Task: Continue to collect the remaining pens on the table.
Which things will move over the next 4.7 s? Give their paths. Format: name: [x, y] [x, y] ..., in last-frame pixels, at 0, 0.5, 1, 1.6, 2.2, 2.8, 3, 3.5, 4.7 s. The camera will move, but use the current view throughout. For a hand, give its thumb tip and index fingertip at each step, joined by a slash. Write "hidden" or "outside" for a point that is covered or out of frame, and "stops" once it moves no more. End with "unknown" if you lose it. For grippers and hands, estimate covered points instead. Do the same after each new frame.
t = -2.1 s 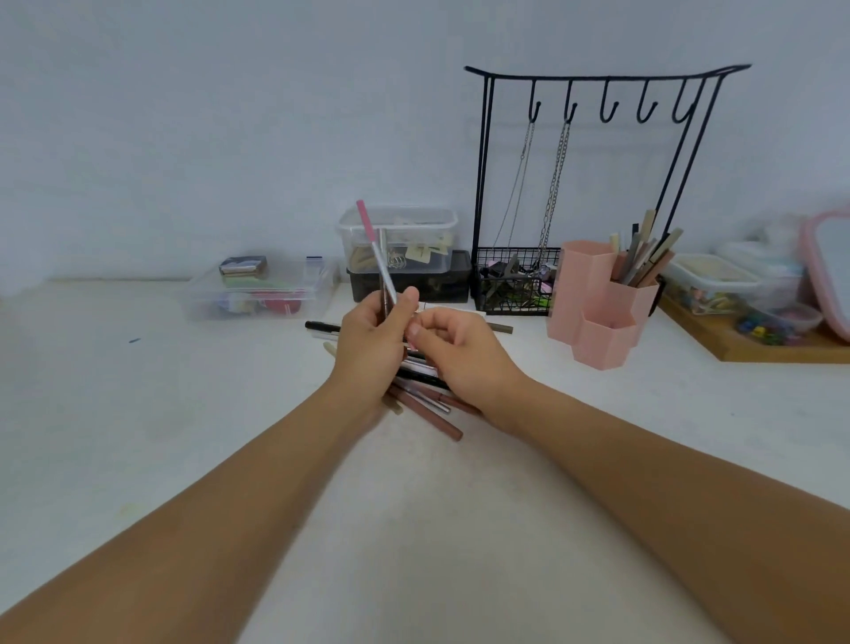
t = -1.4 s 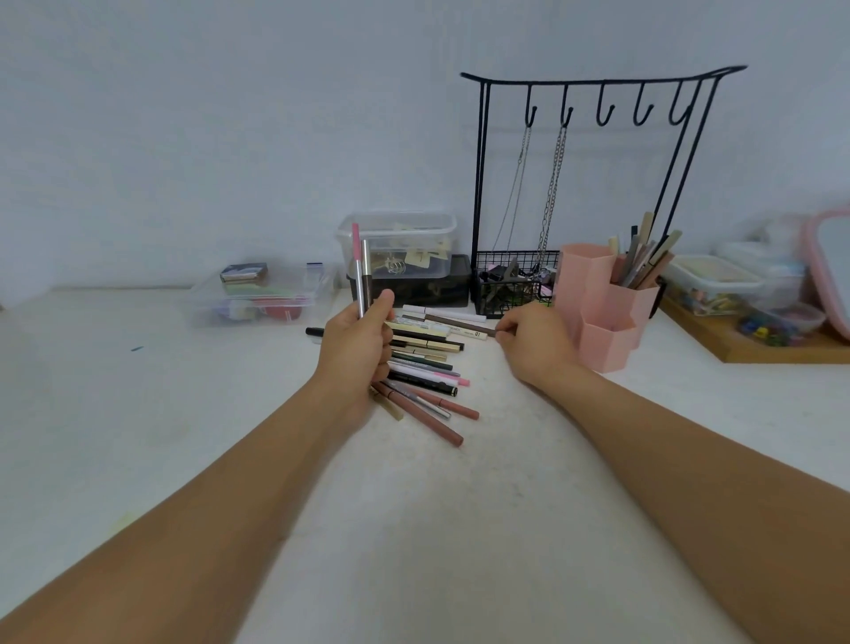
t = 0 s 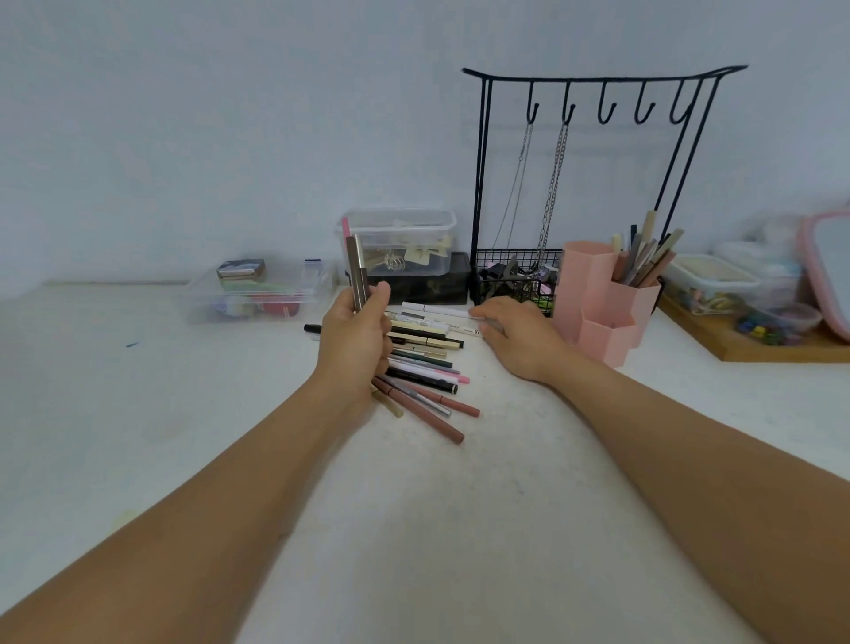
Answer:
bunch of assorted pens with a pink-capped pen: [359, 281] [355, 283] [353, 281] [357, 275] [355, 283] [355, 283] [363, 278] [335, 280] [344, 291]
gray-brown pen: [356, 279] [351, 281] [349, 281] [346, 282] [343, 283] [343, 279] [351, 276] [324, 276] [330, 289]
white pen: [454, 311] [455, 316] [392, 267] [354, 290] [356, 287] [358, 285] hidden hidden hidden
white pen with gray cap: [436, 320] [436, 320] [436, 320] [436, 320] [443, 321] [375, 259] [351, 278] [321, 278] [348, 280]
white pen with clear cap: hidden hidden hidden hidden [415, 323] [415, 323] [415, 323] [415, 323] [444, 290]
left hand: [383, 286]/[387, 295] [376, 285]/[382, 305] [400, 271]/[397, 292] [381, 270]/[398, 316] [377, 273]/[376, 313] [412, 274]/[397, 298] [411, 279]/[399, 305] [375, 272]/[373, 304] [383, 285]/[386, 304]
right hand: [482, 324]/[473, 310] [494, 327]/[491, 321] [432, 310]/[421, 307] [448, 312]/[443, 309] [485, 326]/[479, 334] [413, 319]/[409, 324] [400, 339]/[394, 335] [461, 307]/[460, 299] [478, 312]/[481, 316]

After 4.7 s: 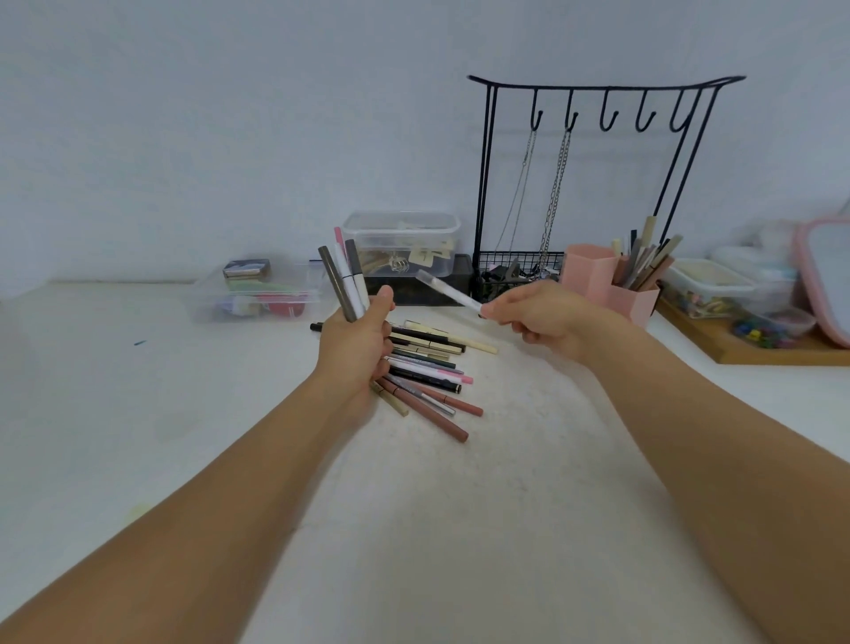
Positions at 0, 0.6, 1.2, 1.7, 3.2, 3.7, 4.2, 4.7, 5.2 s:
bunch of assorted pens with a pink-capped pen: [352, 292] [351, 290] [344, 290] [341, 291] [345, 285] [335, 291] [346, 288] [334, 286] [321, 284]
gray-brown pen: [340, 291] [332, 290] [333, 285] [335, 286] [338, 281] [329, 292] [334, 286] [316, 285] [307, 286]
white pen with clear cap: [450, 292] [373, 284] [359, 290] [353, 282] [365, 278] [351, 284] hidden hidden hidden
cream pen: [452, 337] [452, 337] [452, 337] [447, 323] [347, 269] [337, 280] [346, 268] [325, 275] [320, 272]
slim black pen: [408, 332] [408, 332] [408, 332] [408, 332] [408, 333] [406, 277] [372, 284] [353, 288] [333, 271]
left hand: [390, 287]/[393, 306] [397, 273]/[386, 304] [383, 289]/[380, 292] [388, 283]/[381, 305] [387, 294]/[375, 313] [386, 285]/[378, 305] [411, 293]/[392, 304] [380, 274]/[385, 305] [378, 287]/[369, 308]
right hand: [482, 314]/[485, 318] [385, 323]/[384, 326] [470, 312]/[468, 308] [489, 345]/[488, 343] [440, 338]/[438, 339] [451, 305]/[450, 303] [393, 358]/[398, 341] [447, 329]/[448, 330] [463, 339]/[467, 349]

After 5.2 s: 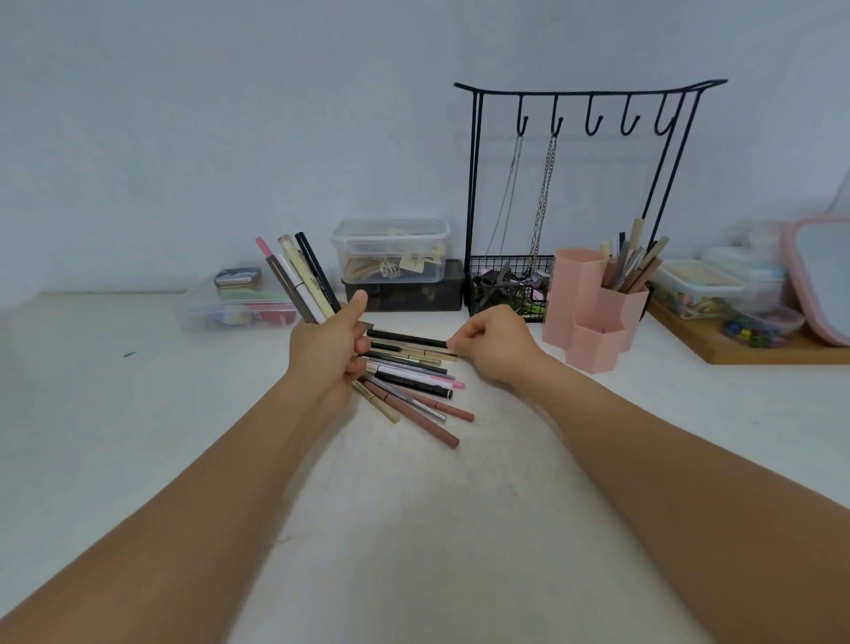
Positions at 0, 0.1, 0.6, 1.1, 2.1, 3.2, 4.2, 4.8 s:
bunch of assorted pens with a pink-capped pen: [309, 292] [311, 293] [320, 289] [313, 291] [300, 295] [265, 293] [341, 298] [351, 299]
gray-brown pen: [295, 295] [295, 298] [300, 294] [296, 293] [285, 300] [248, 298] [314, 299] [330, 295]
cream pen: [308, 280] [307, 282] [313, 278] [314, 283] [300, 283] [267, 283] [339, 285] [356, 281]
slim black pen: [321, 279] [316, 281] [325, 271] [317, 273] [308, 279] [269, 273] hidden hidden
black pen with gold trim: [409, 339] [414, 326] [338, 278] [326, 273] [313, 279] [271, 274] hidden hidden
white pen with gray cap: hidden [404, 335] hidden hidden [432, 332] [298, 305] hidden hidden
translucent lavender pen: hidden hidden hidden hidden [375, 336] [375, 336] [367, 291] [372, 307]
left hand: [367, 294]/[358, 316] [366, 294]/[356, 318] [390, 278]/[372, 316] [365, 301]/[371, 319] [350, 287]/[342, 317] [317, 290]/[320, 305] [404, 290]/[391, 317] [394, 312]/[390, 325]
right hand: [453, 344]/[458, 354] [455, 334]/[457, 346] [376, 323]/[373, 328] [417, 322]/[412, 318] [464, 347]/[465, 335] [418, 315]/[414, 315] [405, 340]/[400, 339] [406, 341]/[408, 339]

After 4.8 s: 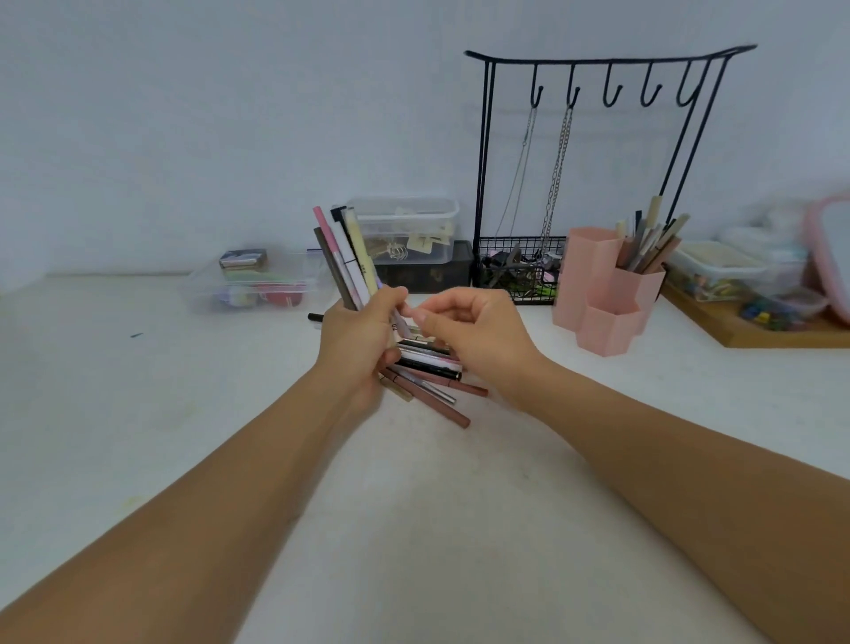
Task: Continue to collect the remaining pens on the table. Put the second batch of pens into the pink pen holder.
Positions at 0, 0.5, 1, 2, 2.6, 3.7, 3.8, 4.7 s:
bunch of assorted pens with a pink-capped pen: [359, 277] [340, 271] [341, 274] [336, 272] [338, 262] [449, 281] [473, 293] [628, 343]
gray-brown pen: [337, 274] [324, 270] [325, 272] [311, 270] [312, 258] [438, 278] [468, 284] [617, 332]
cream pen: [364, 259] [349, 257] [350, 259] [339, 254] [340, 242] hidden hidden hidden
white marker with lettering: [405, 351] [405, 351] [422, 336] [367, 298] [366, 275] hidden hidden hidden
thick black pen: [426, 368] [426, 368] [426, 368] [426, 368] [442, 322] [463, 350] hidden hidden
left hand: [403, 291]/[399, 304] [386, 268]/[374, 280] [385, 259]/[380, 287] [379, 277]/[383, 293] [389, 266]/[381, 275] [453, 324]/[465, 310] [473, 330]/[489, 325] [616, 393]/[617, 348]
right hand: [416, 321]/[418, 319] [426, 363]/[431, 363] [429, 354]/[448, 354] [413, 347]/[418, 350] [437, 310]/[440, 326] [391, 290]/[404, 295] [423, 300]/[429, 304] [601, 317]/[612, 302]

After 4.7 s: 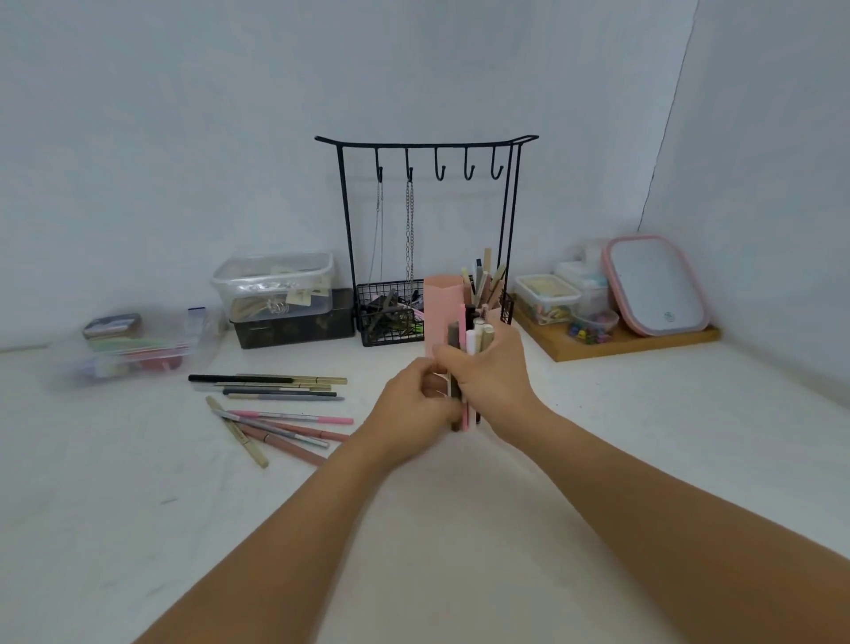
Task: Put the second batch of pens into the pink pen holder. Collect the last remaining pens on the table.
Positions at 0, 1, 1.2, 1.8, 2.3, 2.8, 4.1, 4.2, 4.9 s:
bunch of assorted pens with a pink-capped pen: [469, 372] [453, 235] [440, 258] [441, 271] [441, 282] stops
gray-brown pen: [454, 365] [440, 236] [429, 259] hidden hidden hidden hidden hidden hidden
gold pen: [303, 380] [303, 380] [303, 380] [303, 380] [303, 380] [291, 376] [197, 337] [205, 335] [233, 325]
thick rose-brown pen: [286, 447] [286, 447] [286, 447] [286, 447] [286, 447] [286, 447] [266, 456] [271, 453] [226, 353]
left hand: [458, 415]/[460, 377] [364, 355]/[373, 339] [364, 353]/[374, 338] [352, 336]/[354, 317] [224, 378]/[232, 367] [240, 393]/[243, 388] [214, 357]/[223, 385] [219, 356]/[233, 388] [253, 337]/[254, 385]
right hand: [440, 354]/[447, 341] [434, 212]/[451, 204] [417, 242]/[437, 223] [410, 265]/[435, 220] [301, 377]/[303, 359] [327, 376]/[325, 372] [275, 458]/[291, 443] [276, 454]/[297, 439] [258, 364]/[256, 373]

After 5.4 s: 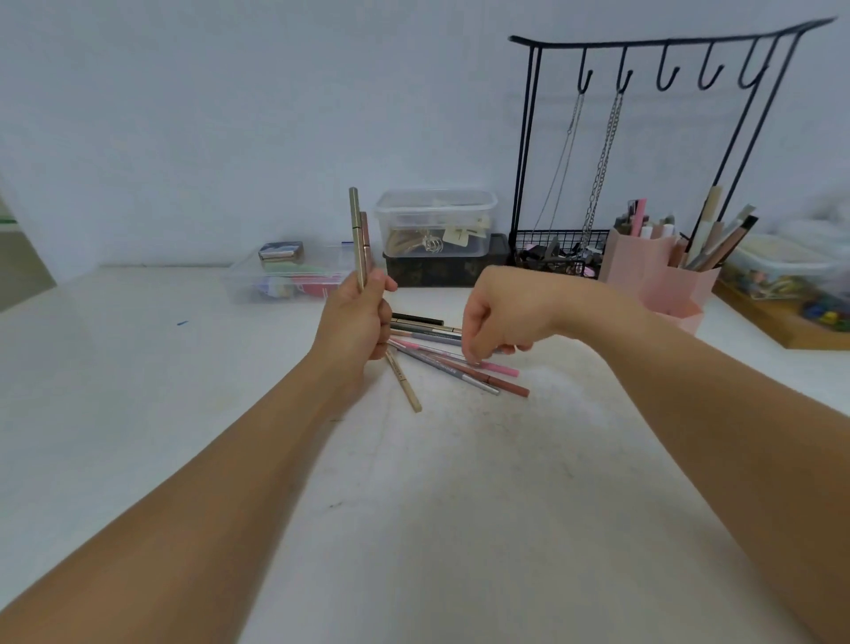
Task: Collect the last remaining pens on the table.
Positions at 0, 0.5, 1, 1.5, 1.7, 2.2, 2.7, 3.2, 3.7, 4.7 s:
gold pen: [359, 248] [360, 254] [385, 247] [336, 242] [356, 244] [371, 257] [378, 251] [342, 247] hidden hidden
thick rose-brown pen: [368, 263] [369, 267] [363, 266] [356, 264] [379, 270] [388, 276] [409, 275] [370, 263] [373, 266] [377, 263]
slim rose-brown pen: [481, 376] [463, 340] [396, 266] [345, 245] [362, 248] [373, 263] [387, 259] [347, 249] [355, 249] [357, 252]
silver pen: [449, 370] [449, 370] [449, 370] [449, 370] [459, 361] [423, 269] [404, 308] [359, 256] [365, 255] [366, 252]
pink and silver pen: [458, 357] [458, 357] [458, 357] [458, 357] [458, 357] [458, 357] [458, 357] [465, 358] [437, 278] [390, 259]
left hand: [377, 272]/[392, 291] [378, 271]/[389, 301] [416, 271]/[423, 302] [366, 253]/[372, 294] [387, 261]/[384, 305] [396, 254]/[405, 308] [417, 271]/[441, 317] [391, 261]/[382, 304] [405, 257]/[379, 313] [409, 268]/[405, 304]
right hand: [472, 356]/[473, 359] [471, 349]/[480, 355] [406, 307]/[404, 310] [440, 361]/[461, 354] [445, 367]/[467, 362] [423, 291]/[426, 301] [408, 311]/[417, 315] [452, 359]/[478, 356] [435, 284]/[438, 297] [454, 344]/[464, 340]

